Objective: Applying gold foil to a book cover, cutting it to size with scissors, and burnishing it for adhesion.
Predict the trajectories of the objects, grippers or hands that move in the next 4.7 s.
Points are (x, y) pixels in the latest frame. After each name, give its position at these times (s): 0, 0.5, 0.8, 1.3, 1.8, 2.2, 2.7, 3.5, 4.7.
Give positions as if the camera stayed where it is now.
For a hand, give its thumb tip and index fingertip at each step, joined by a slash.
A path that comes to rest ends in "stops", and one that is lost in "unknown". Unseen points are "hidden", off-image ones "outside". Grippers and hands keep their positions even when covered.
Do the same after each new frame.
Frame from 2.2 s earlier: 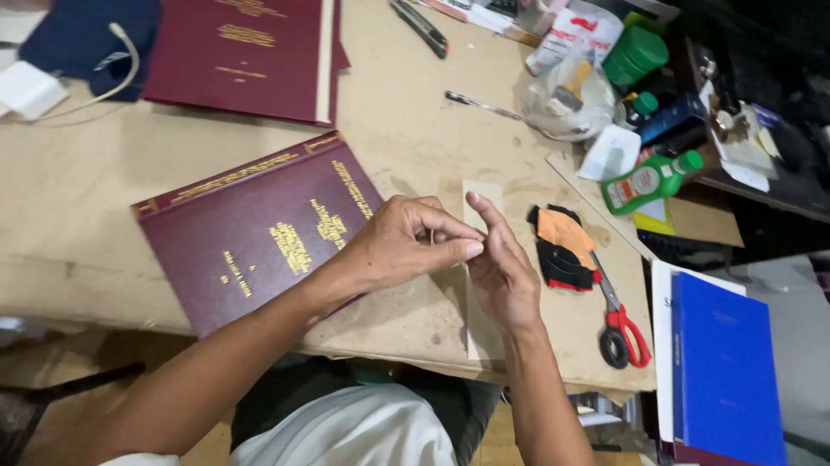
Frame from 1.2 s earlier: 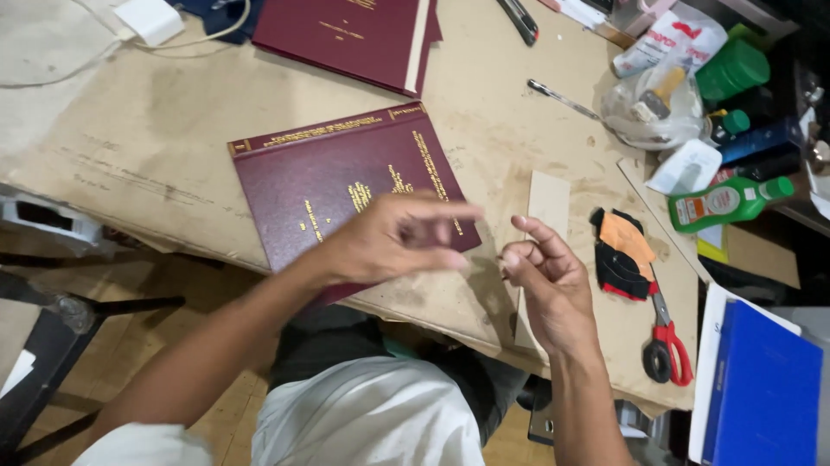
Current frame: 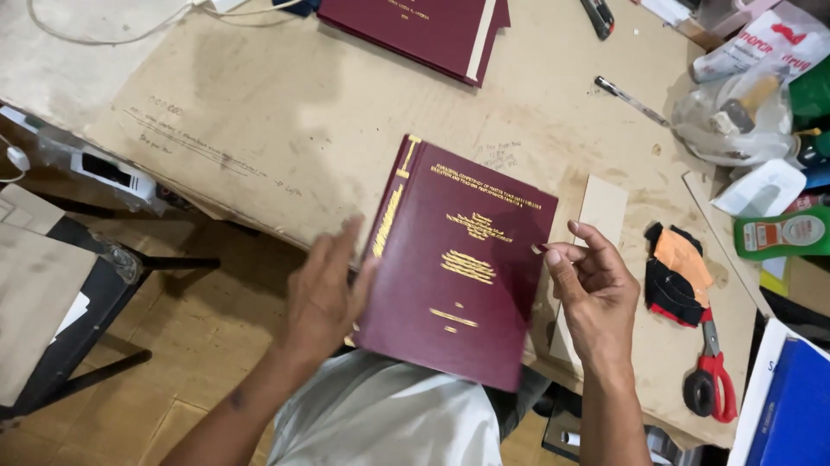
maroon book cover with gold lettering: (456, 261) (478, 282) (475, 274) stops
thin maroon foil strip: (539, 247) (537, 249) (506, 246) (492, 246) (470, 233) (455, 201) (446, 191) hidden hidden
left hand: (376, 265)/(363, 223) (427, 286)/(436, 281) (491, 276)/(484, 224) (480, 255)/(489, 240) (452, 250)/(469, 228) (436, 202)/(447, 193) (433, 179)/(443, 172) (429, 181)/(452, 172) (424, 206)/(439, 179)
right hand: (549, 254)/(571, 223) (547, 261)/(570, 227) (521, 264)/(537, 223) (501, 266)/(514, 225) (481, 238)/(488, 205) (465, 208)/(472, 174) (455, 204)/(459, 171) (455, 186)/(459, 156) (457, 178)/(463, 155)

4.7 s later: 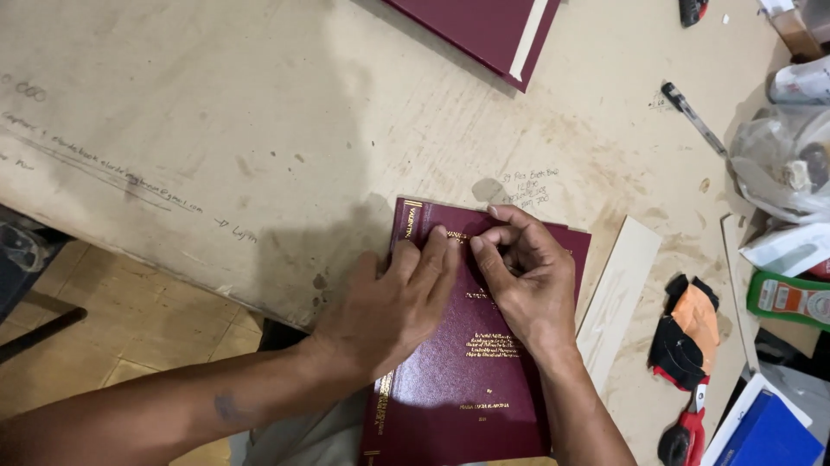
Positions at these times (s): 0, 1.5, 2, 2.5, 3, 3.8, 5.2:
left hand: (426, 271)/(451, 242) (472, 327)/(447, 244) (471, 326)/(445, 239) (472, 326)/(446, 235) (470, 325)/(447, 231) (451, 315)/(440, 245) (456, 309)/(438, 238)

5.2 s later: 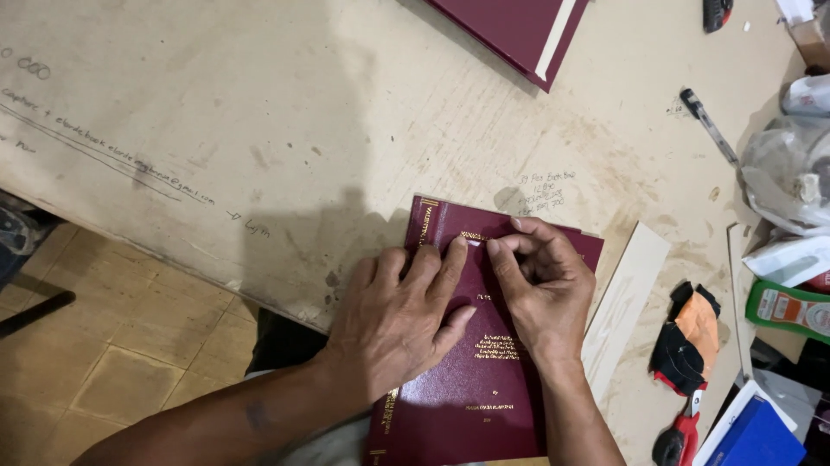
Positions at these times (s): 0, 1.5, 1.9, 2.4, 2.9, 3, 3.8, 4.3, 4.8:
left hand: (471, 313)/(457, 240) (476, 301)/(466, 242) (472, 300)/(466, 242) (456, 303)/(468, 248) (462, 298)/(468, 234) (461, 297)/(465, 236) (454, 297)/(464, 241) (447, 296)/(464, 234) (452, 290)/(453, 232)
right hand: (493, 245)/(512, 221) (515, 245)/(527, 223) (514, 244)/(526, 223) stops

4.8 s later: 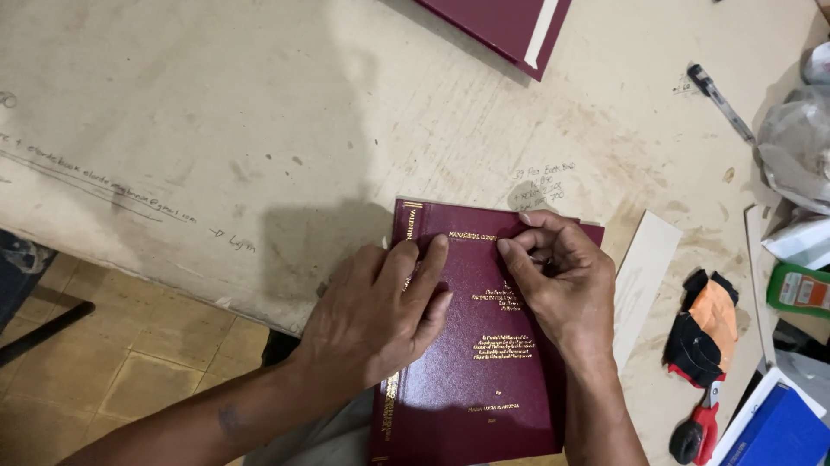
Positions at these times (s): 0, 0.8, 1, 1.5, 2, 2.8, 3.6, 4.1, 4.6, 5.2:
thin maroon foil strip: (472, 242) (485, 244) (484, 244) (486, 244) (477, 243) (477, 243) (515, 247) (517, 248) (519, 247) (537, 249)
left hand: (446, 296)/(443, 238) (449, 300)/(461, 242) (451, 296)/(462, 240) (452, 298)/(462, 242) (458, 312)/(436, 243) (455, 315)/(414, 227) (493, 311)/(496, 237) (497, 311)/(498, 240) (504, 311)/(501, 241) (513, 307)/(515, 240)
right hand: (503, 244)/(519, 216) (507, 244)/(527, 215) (508, 241)/(526, 215) (507, 243)/(524, 215) (503, 243)/(520, 215) (505, 243)/(521, 219) (542, 253)/(546, 227) (544, 247)/(553, 227) (544, 246)/(554, 226) (557, 250)/(565, 226)

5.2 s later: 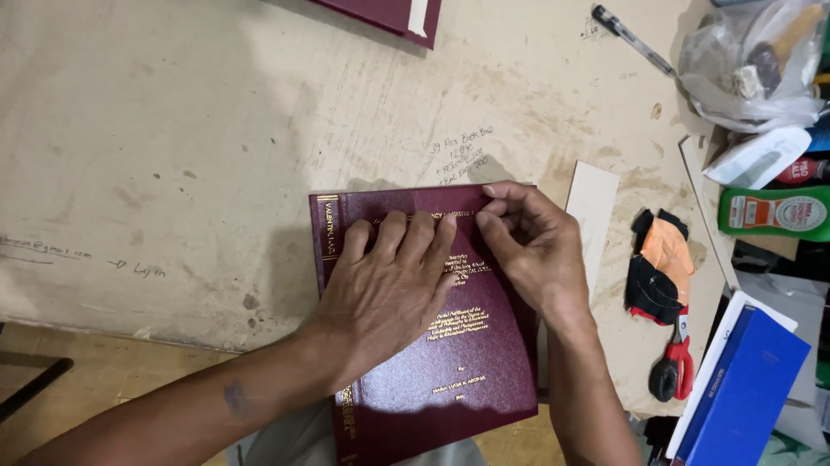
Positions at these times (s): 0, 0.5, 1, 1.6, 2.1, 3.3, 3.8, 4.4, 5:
red and black handled scissors: (680, 343) (680, 343) (680, 343) (680, 343) (680, 343) (680, 343) (680, 343) (682, 338) (671, 378)
thin maroon foil strip: (463, 220) (470, 220) (474, 219) (493, 218) (488, 219) (488, 218) (491, 219) (493, 219) (497, 222)
left hand: (450, 282)/(442, 215) (452, 281)/(445, 214) (462, 280)/(448, 222) (483, 275)/(470, 214) (470, 275)/(470, 213) (471, 279)/(467, 212) (470, 276)/(468, 222) (470, 282)/(472, 213) (470, 281)/(476, 218)
right hand: (482, 217)/(485, 192) (493, 218)/(500, 194) (496, 217)/(503, 192) (527, 225)/(523, 202) (501, 218)/(516, 190) (520, 213)/(528, 190) (490, 258)/(495, 224) (686, 345)/(694, 332) (660, 410)/(676, 402)

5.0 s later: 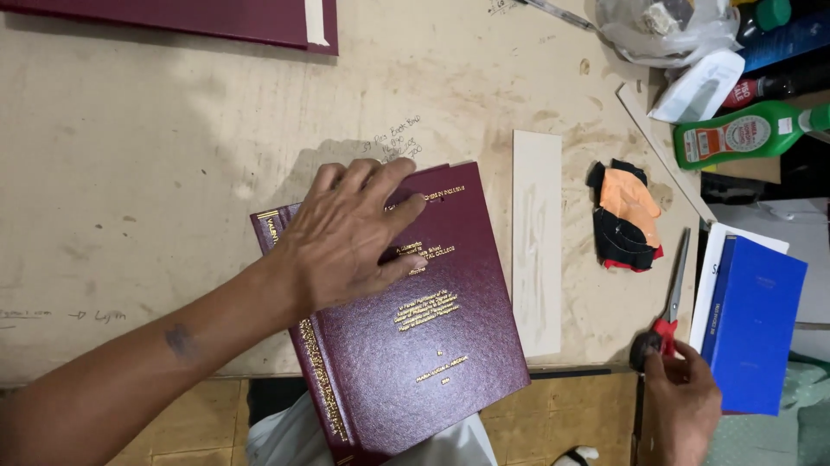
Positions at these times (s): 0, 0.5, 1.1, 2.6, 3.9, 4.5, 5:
red and black handled scissors: (667, 321) (665, 361) (510, 316) (484, 306) (591, 275) stops
left hand: (421, 261)/(417, 201) (421, 268)/(430, 199) (428, 264)/(425, 200) (430, 264)/(428, 200) (429, 267)/(437, 197) (426, 266)/(425, 203) (418, 272)/(409, 208)
right hand: (655, 353)/(671, 342) (645, 392)/(679, 370) (508, 381)/(534, 350) (484, 370)/(500, 345) (543, 291)/(553, 271) (439, 205)/(456, 173) (449, 199)/(462, 173)

